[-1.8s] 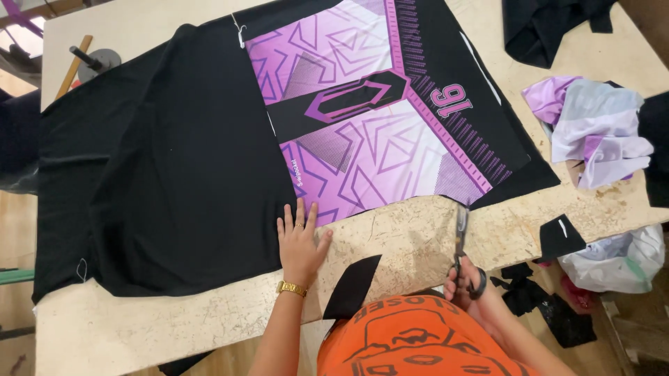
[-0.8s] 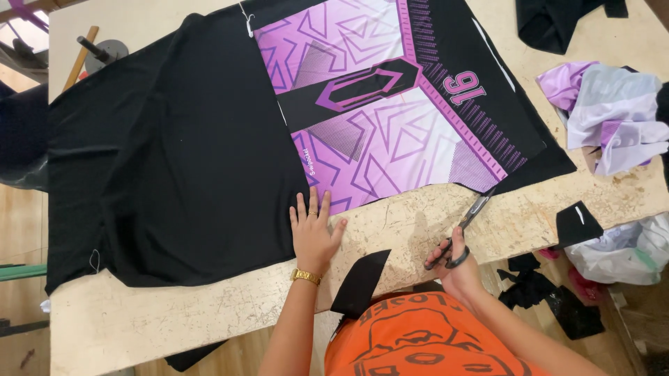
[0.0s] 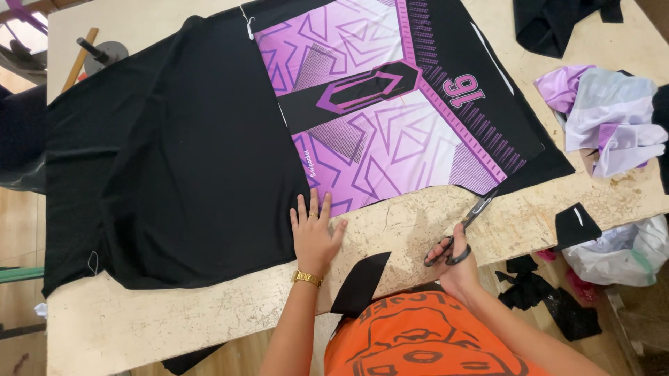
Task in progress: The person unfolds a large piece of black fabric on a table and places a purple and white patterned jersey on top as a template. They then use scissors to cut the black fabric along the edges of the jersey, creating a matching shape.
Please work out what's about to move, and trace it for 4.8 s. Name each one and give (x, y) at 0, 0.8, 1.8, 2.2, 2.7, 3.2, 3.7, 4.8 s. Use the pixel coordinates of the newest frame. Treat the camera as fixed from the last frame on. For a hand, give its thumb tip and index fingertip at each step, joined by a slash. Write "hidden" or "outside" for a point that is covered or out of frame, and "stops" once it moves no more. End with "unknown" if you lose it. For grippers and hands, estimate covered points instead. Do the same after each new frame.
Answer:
black-handled scissors: (461, 228) (469, 214) (473, 211) (478, 209) (490, 200) (502, 192) (515, 181) (530, 180)
right hand: (461, 222)/(443, 243) (469, 208)/(450, 228) (477, 201)/(458, 221) (475, 199)/(464, 220) (492, 189)/(478, 212) (506, 179)/(488, 202) (519, 170)/(498, 192) (530, 173)/(517, 196)

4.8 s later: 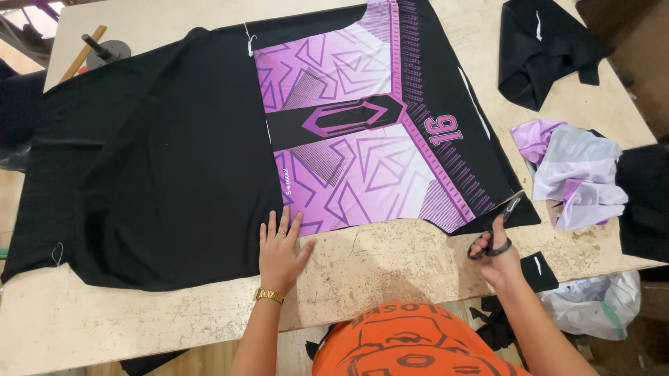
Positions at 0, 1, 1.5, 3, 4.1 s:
black-handled scissors: (499, 222) (532, 235) (537, 243) (525, 202) (516, 180)
right hand: (499, 215)/(486, 236) (523, 260)/(535, 268) (538, 260)/(531, 263) (521, 216)/(523, 229) (505, 186)/(523, 209)

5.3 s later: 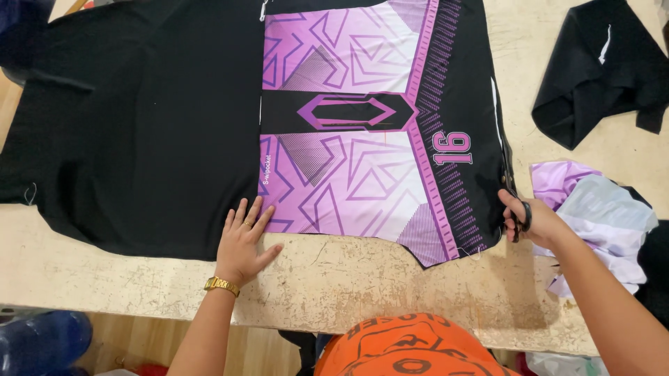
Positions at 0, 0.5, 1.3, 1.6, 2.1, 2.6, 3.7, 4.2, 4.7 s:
black-handled scissors: (512, 190) (512, 177) (505, 155) (504, 143) (503, 141) (500, 123) (497, 102) (495, 88) (503, 80)
right hand: (498, 190)/(508, 216) (498, 175)/(508, 201) (491, 162)/(505, 183) (492, 149)/(504, 174) (492, 150)/(505, 169) (487, 133)/(498, 153) (485, 115)/(499, 133) (483, 103)/(495, 121) (493, 90)/(501, 111)

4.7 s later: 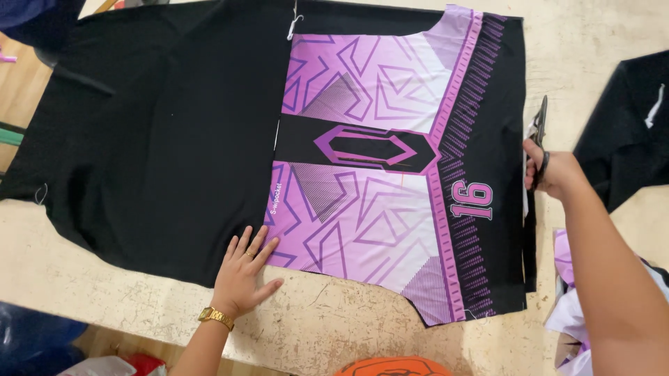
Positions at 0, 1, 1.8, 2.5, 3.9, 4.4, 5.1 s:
black-handled scissors: (538, 141) (534, 360) (527, 359) stops
purple and white patterned jersey piece: (398, 150) (398, 150) (393, 150) (386, 171) (394, 123) (391, 152) (403, 152)
black fabric panel: (361, 19) (361, 19) (345, 33) (352, 48) (387, 195) (389, 202) (369, 174)
left hand: (284, 279)/(279, 238) (270, 276)/(261, 232) (271, 269)/(276, 256) (260, 270)/(254, 276) (294, 228)/(295, 226) (307, 180)/(298, 145) (373, 212)/(364, 177)
right hand: (524, 139)/(530, 163) (514, 359)/outside (479, 303)/(479, 289) (503, 331)/(496, 322) (475, 275)/(476, 271) (510, 203)/(532, 171) (367, 277)/(377, 244)

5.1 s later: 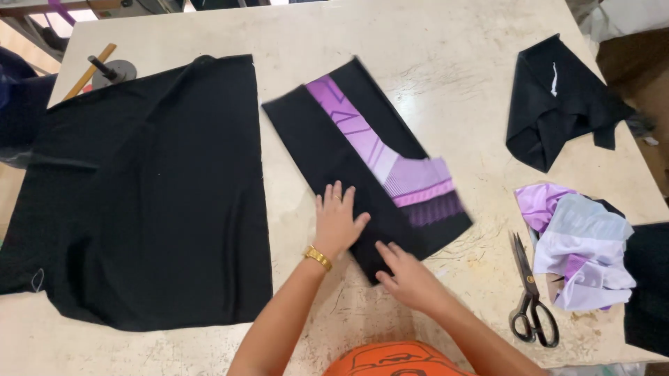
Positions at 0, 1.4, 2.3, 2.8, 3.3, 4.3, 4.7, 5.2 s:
black-handled scissors: (530, 290) (482, 276) (450, 248) (456, 246) (458, 241) (448, 253) (447, 255) (424, 254)
purple and white patterned jersey piece: (378, 159) (358, 214) stops
black fabric panel: (355, 183) (330, 215) stops
left hand: (367, 215)/(352, 188) (355, 296)/(338, 259) (355, 296)/(337, 258) (393, 302)/(375, 256) (417, 260)/(412, 261) (406, 289)/(401, 257) stops
right hand: (378, 273)/(378, 243) (481, 302)/(479, 288) (466, 256)/(471, 258) (469, 257)/(475, 258) (468, 257)/(476, 249) (457, 270)/(464, 266) (457, 275)/(463, 271) (432, 274)/(441, 272)

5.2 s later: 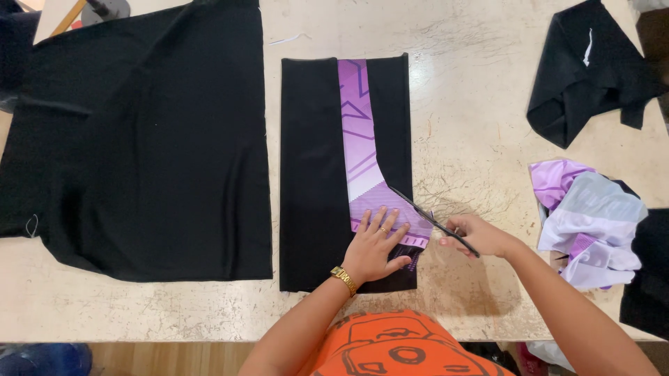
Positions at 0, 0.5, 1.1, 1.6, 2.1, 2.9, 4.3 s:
black-handled scissors: (435, 222) (415, 217) (399, 205) (390, 190) (385, 180) (378, 156) (373, 112)
right hand: (438, 244)/(447, 243) (410, 235)/(422, 240) (391, 213)/(403, 228) (380, 194)/(391, 212) (373, 179)/(384, 200) (366, 157)/(377, 176) (360, 112)/(372, 129)

